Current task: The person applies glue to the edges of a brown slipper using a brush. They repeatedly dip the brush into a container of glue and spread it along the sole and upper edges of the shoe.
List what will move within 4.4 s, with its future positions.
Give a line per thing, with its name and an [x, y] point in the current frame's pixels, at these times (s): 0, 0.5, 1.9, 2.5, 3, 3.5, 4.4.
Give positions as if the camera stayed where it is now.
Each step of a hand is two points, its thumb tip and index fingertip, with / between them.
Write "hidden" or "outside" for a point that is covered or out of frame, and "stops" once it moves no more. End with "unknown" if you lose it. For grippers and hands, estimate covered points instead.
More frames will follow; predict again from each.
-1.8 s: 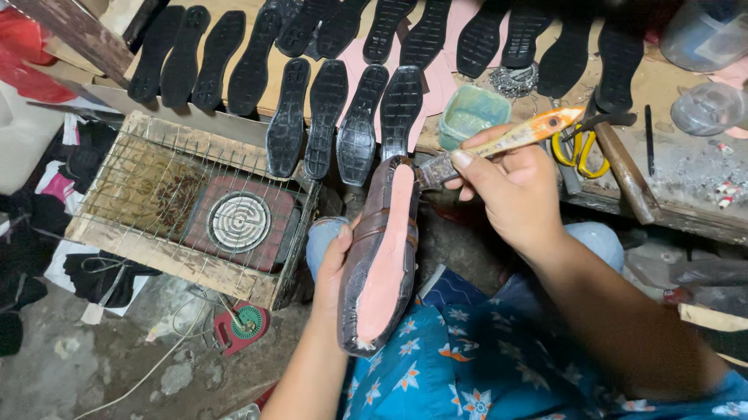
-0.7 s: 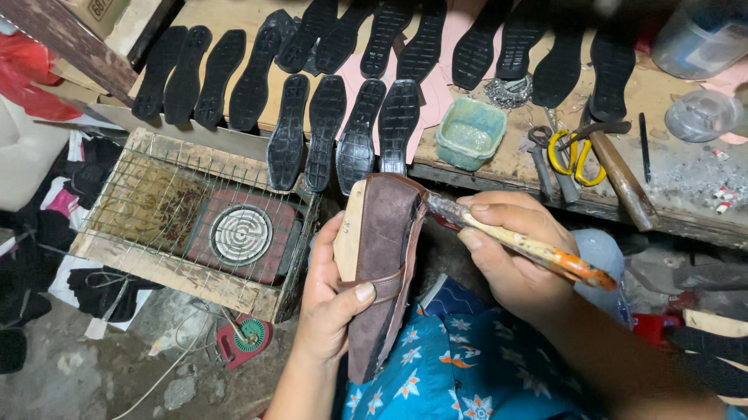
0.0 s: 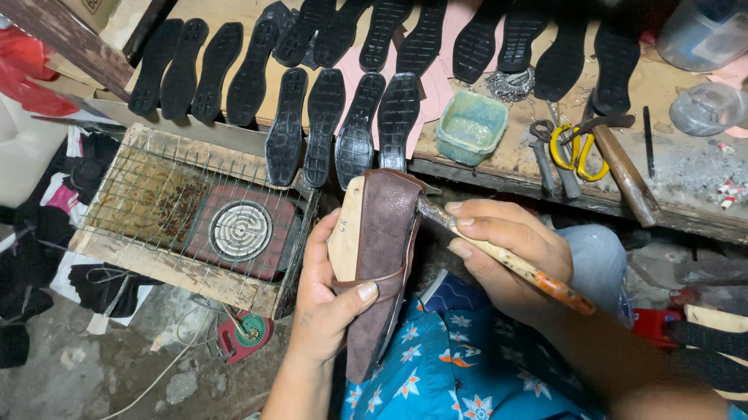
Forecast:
glue brush with orange-tipped wooden handle: [503, 255] [494, 260] [494, 257] [484, 266] [478, 271] [468, 281] [487, 266]
left hand: [373, 288]/[344, 211] [366, 286]/[345, 213] [364, 288]/[339, 213] [363, 283]/[340, 215] [364, 283]/[340, 215] [360, 276]/[344, 213] [361, 274]/[351, 214]
right hand: [458, 246]/[469, 224] [453, 253]/[457, 231] [452, 244]/[459, 221] [446, 259]/[445, 235] [445, 265]/[441, 245] [439, 280]/[429, 261] [448, 268]/[445, 251]

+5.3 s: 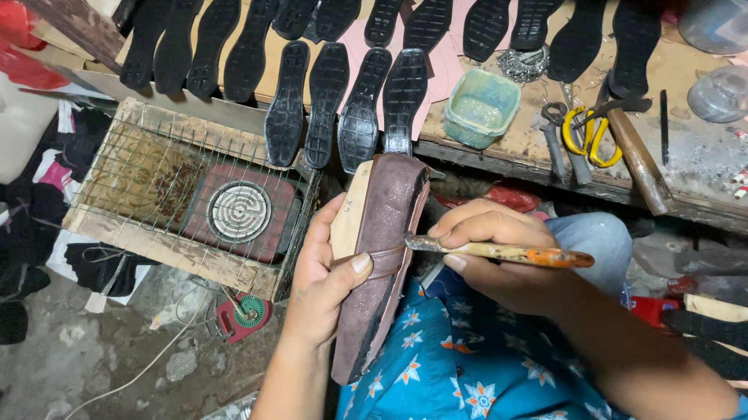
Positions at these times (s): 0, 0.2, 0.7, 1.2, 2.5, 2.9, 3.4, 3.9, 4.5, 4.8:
brown slipper with pink underside on a wooden last: [378, 264] [378, 263] [385, 259] [385, 256] [383, 254] [383, 216] [389, 219] [387, 217] [387, 239] [381, 208]
glue brush with orange-tipped wooden handle: [498, 251] [497, 234] [510, 269] [501, 265] [546, 216] [512, 254] [498, 261] [517, 279] [594, 243] [655, 209]
left hand: [365, 259]/[352, 196] [366, 260]/[356, 196] [366, 242]/[367, 191] [366, 239]/[366, 188] [348, 234]/[388, 185] [345, 197]/[387, 179] [367, 215]/[355, 170] [359, 200]/[352, 167] [333, 201]/[423, 185] [295, 246]/[386, 212]
right hand: [455, 259]/[453, 243] [457, 252]/[452, 236] [459, 267]/[458, 249] [451, 262]/[451, 245] [480, 217]/[496, 195] [453, 260]/[459, 238] [455, 255]/[460, 234] [462, 284]/[461, 262] [529, 236]/[543, 219] [610, 209]/[611, 187]

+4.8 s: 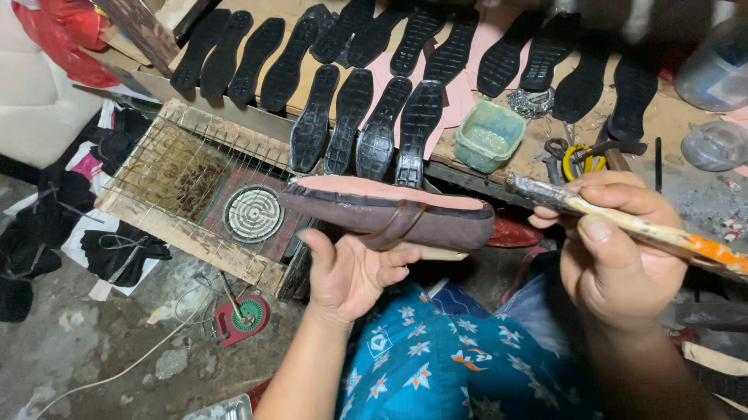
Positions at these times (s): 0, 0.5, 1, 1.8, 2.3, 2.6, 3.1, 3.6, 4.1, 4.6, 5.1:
brown slipper with pink underside on a wooden last: [389, 215] [336, 248] [350, 244] [417, 230] [403, 236] [384, 248] [375, 251] [408, 246] stops
glue brush with orange-tipped wooden handle: [631, 224] [549, 115] [535, 101] [529, 269] [581, 196] [514, 119] [525, 101] [553, 180] [536, 228] [523, 231] [522, 246]
left hand: [306, 240]/[393, 220] [271, 241]/[339, 212] [309, 242]/[346, 220] [390, 223]/[407, 188] [372, 226]/[396, 198] [344, 230]/[383, 216] [334, 234]/[372, 220] [386, 244]/[392, 203] [393, 247]/[398, 203] [394, 243]/[399, 203] [392, 240]/[396, 201]
right hand: [592, 222]/[594, 203] [525, 117]/[534, 103] [516, 105]/[521, 98] [487, 273]/[496, 252] [531, 195]/[546, 182] [488, 127]/[502, 116] [494, 104]/[506, 92] [524, 187]/[534, 169] [490, 232]/[499, 211] [481, 235]/[485, 216] [478, 251]/[481, 232]

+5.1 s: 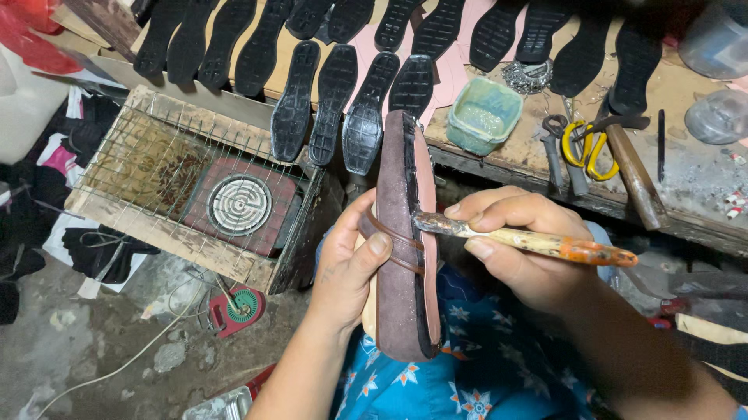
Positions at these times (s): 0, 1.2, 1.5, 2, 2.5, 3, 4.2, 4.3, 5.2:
brown slipper with pink underside on a wooden last: [404, 237] [400, 234] [381, 243] [366, 241] [395, 227] [399, 225] [403, 234] stops
glue brush with orange-tipped wooden handle: [524, 240] [543, 245] [540, 92] [525, 80] [529, 204] [529, 215] [526, 254] [533, 248] [526, 255]
left hand: [385, 238]/[387, 192] [374, 225]/[385, 189] [343, 231]/[372, 218] [325, 235]/[361, 201] [365, 227]/[380, 187] [390, 245]/[375, 186] [384, 231]/[387, 193] [386, 231]/[388, 192] [384, 224]/[391, 196]
right hand: [477, 246]/[480, 226] [488, 253]/[494, 236] [508, 101]/[522, 91] [495, 76]/[506, 72] [499, 221]/[509, 197] [489, 227]/[500, 206] [478, 263]/[488, 244] [483, 256]/[494, 236] [478, 260]/[489, 240]

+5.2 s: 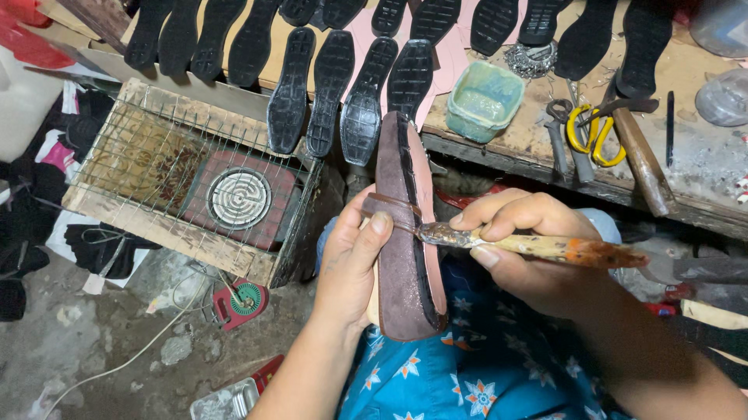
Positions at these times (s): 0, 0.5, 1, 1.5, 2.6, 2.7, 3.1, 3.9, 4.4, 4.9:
brown slipper with pink underside on a wooden last: [407, 228] [390, 211] [400, 218] [399, 205] [393, 192] [392, 192] [388, 194] [391, 200] [397, 204] [399, 204]
glue brush with orange-tipped wooden handle: [531, 246] [520, 257] [520, 272] [542, 256] [524, 279] [523, 281] [531, 290] [521, 281] [515, 276] [501, 278]
left hand: [384, 217]/[391, 188] [383, 218]/[358, 176] [381, 212]/[375, 179] [384, 219]/[377, 168] [376, 198]/[371, 158] [374, 196]/[373, 158] [363, 187]/[372, 163] [358, 185]/[384, 174] [362, 185]/[404, 182] [354, 209]/[398, 181]
right hand: [481, 252]/[492, 231] [472, 264]/[485, 239] [470, 267]/[488, 244] [488, 264]/[501, 243] [484, 294]/[483, 265] [481, 296]/[480, 262] [479, 300]/[479, 279] [478, 288]/[479, 270] [480, 287]/[478, 265] [464, 302]/[465, 273]

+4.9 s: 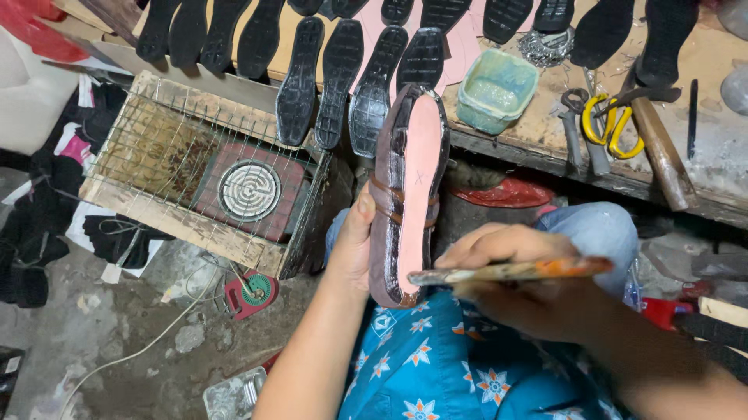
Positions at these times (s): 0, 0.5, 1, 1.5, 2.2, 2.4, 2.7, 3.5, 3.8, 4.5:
brown slipper with pink underside on a wooden last: [407, 196] [409, 227] [421, 214] [423, 225] [424, 222] [420, 220] [418, 219] [428, 230] [411, 226] [377, 236]
glue brush with orange-tipped wooden handle: [510, 272] [505, 242] [530, 232] [532, 250] [524, 265] [514, 264] [524, 267] [538, 273] [611, 181] [504, 70]
left hand: [362, 201]/[406, 173] [370, 245]/[412, 180] [407, 262]/[411, 175] [447, 277]/[452, 225] [447, 280]/[446, 215] [446, 280]/[447, 212] [442, 274]/[430, 196] [447, 285]/[432, 194] [438, 269]/[409, 182] [405, 274]/[366, 199]
right hand: [472, 295]/[473, 266] [468, 239]/[479, 220] [482, 226]/[484, 204] [481, 247]/[486, 225] [470, 254]/[480, 233] [470, 260]/[471, 244] [476, 261]/[483, 244] [489, 266]/[508, 245] [556, 170]/[578, 159] [483, 84]/[495, 64]

